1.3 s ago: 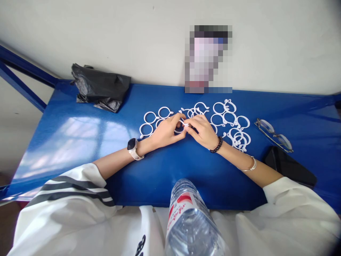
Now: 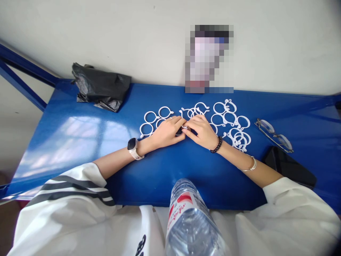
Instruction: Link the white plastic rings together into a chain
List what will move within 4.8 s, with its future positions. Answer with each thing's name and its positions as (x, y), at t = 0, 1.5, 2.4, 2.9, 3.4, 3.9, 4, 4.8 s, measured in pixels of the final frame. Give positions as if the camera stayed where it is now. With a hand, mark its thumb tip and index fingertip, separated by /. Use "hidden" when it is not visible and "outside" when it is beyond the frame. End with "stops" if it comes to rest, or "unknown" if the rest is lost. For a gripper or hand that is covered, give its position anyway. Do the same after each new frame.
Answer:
white plastic ring: (180, 127) (180, 128) (179, 129) (180, 127) (181, 126) (180, 125) (180, 125) (167, 116)
left hand: (183, 130)/(184, 128) (186, 131)/(186, 128) (185, 130)/(184, 130) (188, 130)/(187, 125) (187, 128)/(187, 123) (187, 128)/(187, 123) (187, 128)/(186, 123) (173, 114)/(172, 114)
right hand: (183, 129)/(182, 129) (183, 129)/(183, 131) (183, 129)/(185, 133) (186, 125)/(187, 131) (187, 124)/(187, 127) (188, 124)/(187, 125) (188, 124)/(186, 125) (189, 124)/(184, 122)

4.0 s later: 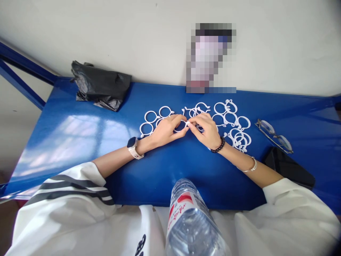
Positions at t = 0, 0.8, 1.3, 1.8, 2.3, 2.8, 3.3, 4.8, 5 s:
white plastic ring: (181, 125) (167, 116) hidden hidden hidden hidden hidden hidden hidden
white plastic ring: (189, 115) (189, 117) (188, 117) (187, 120) stops
left hand: (188, 128)/(187, 123) (173, 114)/(172, 114) (181, 118)/(184, 111) (183, 117)/(181, 118) (186, 125)/(184, 124) stops
right hand: (188, 124)/(187, 125) (189, 123)/(184, 122) (188, 123)/(185, 124) (187, 124)/(185, 124) (187, 125)/(182, 118) (187, 125)/(183, 121) stops

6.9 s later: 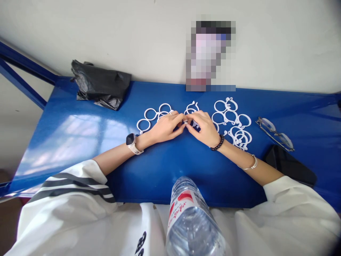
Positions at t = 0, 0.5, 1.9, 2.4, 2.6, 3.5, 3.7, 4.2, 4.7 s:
right hand: (187, 123)/(184, 121) (187, 123)/(184, 121) (187, 124)/(184, 121) (187, 124)/(182, 121) (187, 125)/(182, 122) (187, 125)/(184, 124) (187, 124)/(185, 124) (188, 122)/(184, 118) (186, 123)/(182, 113)

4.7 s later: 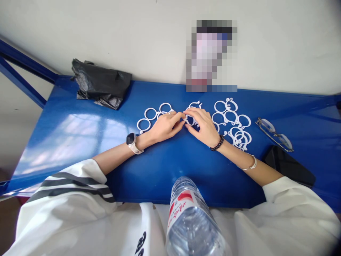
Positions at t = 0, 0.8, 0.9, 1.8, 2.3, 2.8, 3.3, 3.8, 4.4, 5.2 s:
left hand: (184, 121)/(184, 120) (185, 122)/(186, 119) (185, 122)/(186, 119) (185, 121)/(185, 119) (184, 121)/(182, 122) (185, 121)/(184, 121) (185, 123)/(182, 122) (186, 124)/(182, 125) (185, 124)/(183, 123) (190, 129)/(188, 113)
right hand: (186, 123)/(182, 114) (185, 123)/(184, 116) (185, 123)/(184, 116) (194, 118)/(187, 117) (191, 121)/(186, 122) (190, 123)/(185, 122) (190, 122)/(185, 120) (189, 122)/(185, 119) (189, 121)/(184, 118) (188, 124)/(185, 121)

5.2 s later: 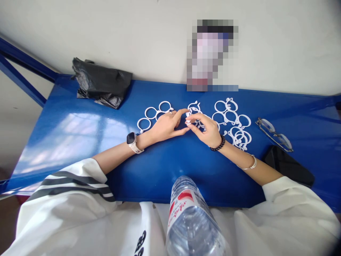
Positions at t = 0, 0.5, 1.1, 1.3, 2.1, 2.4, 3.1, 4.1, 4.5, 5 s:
white plastic ring: (189, 120) (189, 120) (187, 124) (184, 126) (186, 126) (186, 128) (186, 130) (186, 131) (184, 129) (185, 129)
left hand: (190, 128)/(188, 113) (189, 128)/(188, 114) (187, 130)/(185, 123) (186, 131)/(186, 122) (190, 131)/(189, 118) (189, 133)/(187, 123) (189, 134)/(185, 126) (189, 137)/(181, 133) (186, 133)/(180, 128) (188, 134)/(179, 130)
right hand: (188, 123)/(185, 120) (187, 125)/(186, 120) (185, 127)/(181, 125) (183, 129)/(179, 127) (185, 128)/(183, 127) (185, 131)/(182, 131) (184, 134)/(182, 134) (185, 131)/(180, 134) (185, 130)/(183, 129) (186, 130)/(185, 131)

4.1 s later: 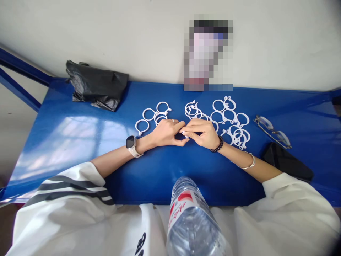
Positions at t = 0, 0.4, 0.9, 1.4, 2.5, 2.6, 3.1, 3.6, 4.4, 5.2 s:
left hand: (188, 137)/(180, 133) (185, 133)/(178, 129) (187, 134)/(178, 130) (187, 130)/(182, 124) (183, 125)/(179, 130) (185, 128)/(184, 129) (185, 123)/(181, 125) (185, 124)/(181, 129) (184, 126)/(180, 131) (183, 123)/(178, 129)
right hand: (183, 131)/(179, 134) (184, 130)/(182, 129) (185, 130)/(184, 132) (188, 123)/(185, 119) (192, 121)/(186, 116) (193, 120)/(186, 116) (191, 130)/(184, 136) (188, 129)/(184, 126) (180, 131)/(181, 122) (189, 120)/(183, 117)

